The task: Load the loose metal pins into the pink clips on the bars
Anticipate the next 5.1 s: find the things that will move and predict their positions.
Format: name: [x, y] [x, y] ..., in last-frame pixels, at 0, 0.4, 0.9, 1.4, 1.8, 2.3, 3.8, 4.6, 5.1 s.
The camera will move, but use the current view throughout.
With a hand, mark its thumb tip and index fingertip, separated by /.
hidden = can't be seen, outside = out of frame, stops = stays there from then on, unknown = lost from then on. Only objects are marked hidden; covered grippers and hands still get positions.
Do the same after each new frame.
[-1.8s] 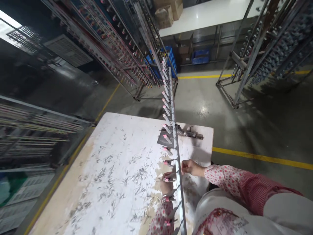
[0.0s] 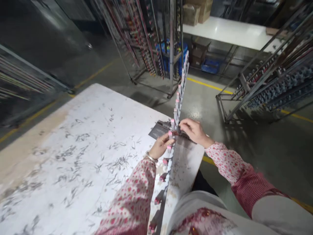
long metal bar with pink clips: [175, 127] [177, 126] [176, 123] [176, 120] [176, 119] [175, 118] [174, 127] [182, 125] [182, 122]
left hand: [175, 141]/[178, 135] [175, 139]/[177, 134] [165, 129]/[168, 127] [176, 129]/[180, 125] [176, 129]/[179, 126] [177, 128]/[179, 126] outside [138, 180]/[140, 181] [144, 161]/[143, 160]
right hand: [182, 125]/[179, 127] [176, 166]/[175, 165] unknown

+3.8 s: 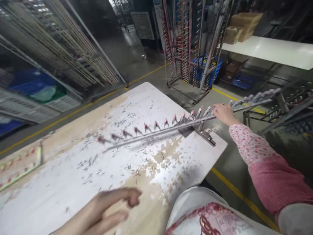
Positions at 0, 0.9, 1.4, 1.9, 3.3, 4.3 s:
long metal bar with pink clips: [198, 120] [207, 116] [208, 114] hidden [205, 110] [210, 115]
left hand: [134, 201]/[136, 191] [159, 155]/[160, 156] [173, 136]/[170, 136] [204, 106]/[203, 107] [173, 141]/[172, 140] [215, 113]/[213, 114]
right hand: [213, 110]/[213, 106] [233, 135]/[227, 122] [228, 122]/[223, 120] unknown

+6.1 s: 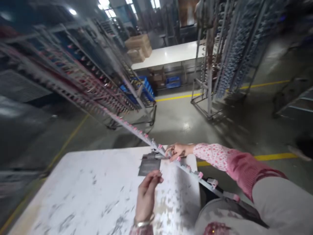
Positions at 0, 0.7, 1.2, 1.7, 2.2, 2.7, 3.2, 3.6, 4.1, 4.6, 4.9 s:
long metal bar with pink clips: [161, 151] [158, 151] [157, 152] [153, 155] [155, 152] [159, 152] [159, 152] [158, 152] [153, 160] [160, 159] [163, 159]
left hand: [156, 180]/[157, 177] [158, 156]/[159, 155] [159, 158]/[159, 155] [162, 233]/[160, 230] [150, 213]/[152, 212] [168, 163]/[168, 162] [172, 163]/[172, 162] [154, 195]/[153, 192] [163, 224]/[165, 227] [166, 200]/[165, 194] [176, 184]/[175, 179]
right hand: [169, 162]/[166, 158] [167, 167]/[169, 161] [167, 166]/[167, 161] [179, 167]/[174, 162] [177, 170]/[175, 165] [177, 172]/[179, 164] [177, 171]/[179, 165] [183, 164]/[185, 164] [187, 179]/[182, 171] unknown

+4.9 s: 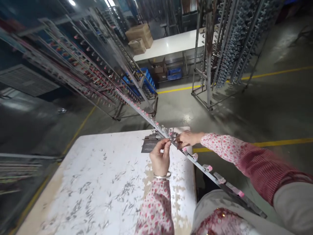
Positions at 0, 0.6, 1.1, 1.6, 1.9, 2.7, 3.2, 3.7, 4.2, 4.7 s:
long metal bar with pink clips: [161, 131] [163, 132] [157, 135] [154, 135] [158, 134] [159, 131] [160, 132] [162, 132] stops
small metal pin: hidden hidden hidden [158, 206] [157, 193] [170, 167] [177, 160] [180, 159] [180, 158] [176, 158]
left hand: [169, 143]/[169, 141] [173, 144]/[173, 142] [148, 200]/[147, 198] [156, 201]/[156, 204] [155, 193]/[156, 187] [167, 165]/[168, 168] [173, 158]/[174, 159] [179, 160]/[180, 159] [179, 158]/[179, 158] [174, 158]/[174, 156]
right hand: [178, 150]/[179, 145] [178, 150]/[179, 146] [187, 154]/[182, 149] [185, 160]/[180, 153] [184, 160]/[180, 153] [183, 160]/[180, 154] [182, 161]/[179, 153] [181, 161]/[180, 154] stops

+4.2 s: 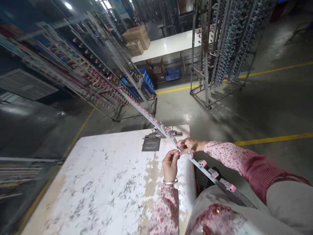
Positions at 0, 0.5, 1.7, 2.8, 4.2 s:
long metal bar with pink clips: [161, 129] [161, 130] [161, 130] [162, 132] [163, 135]
left hand: [177, 153]/[178, 153] [173, 153]/[173, 152] [171, 149]/[170, 147] [156, 160]/[155, 158] [181, 160]/[183, 157]
right hand: [179, 156]/[179, 149] [180, 155]/[180, 150] [180, 156]/[184, 150] [190, 151]/[188, 149] [186, 166]/[188, 162]

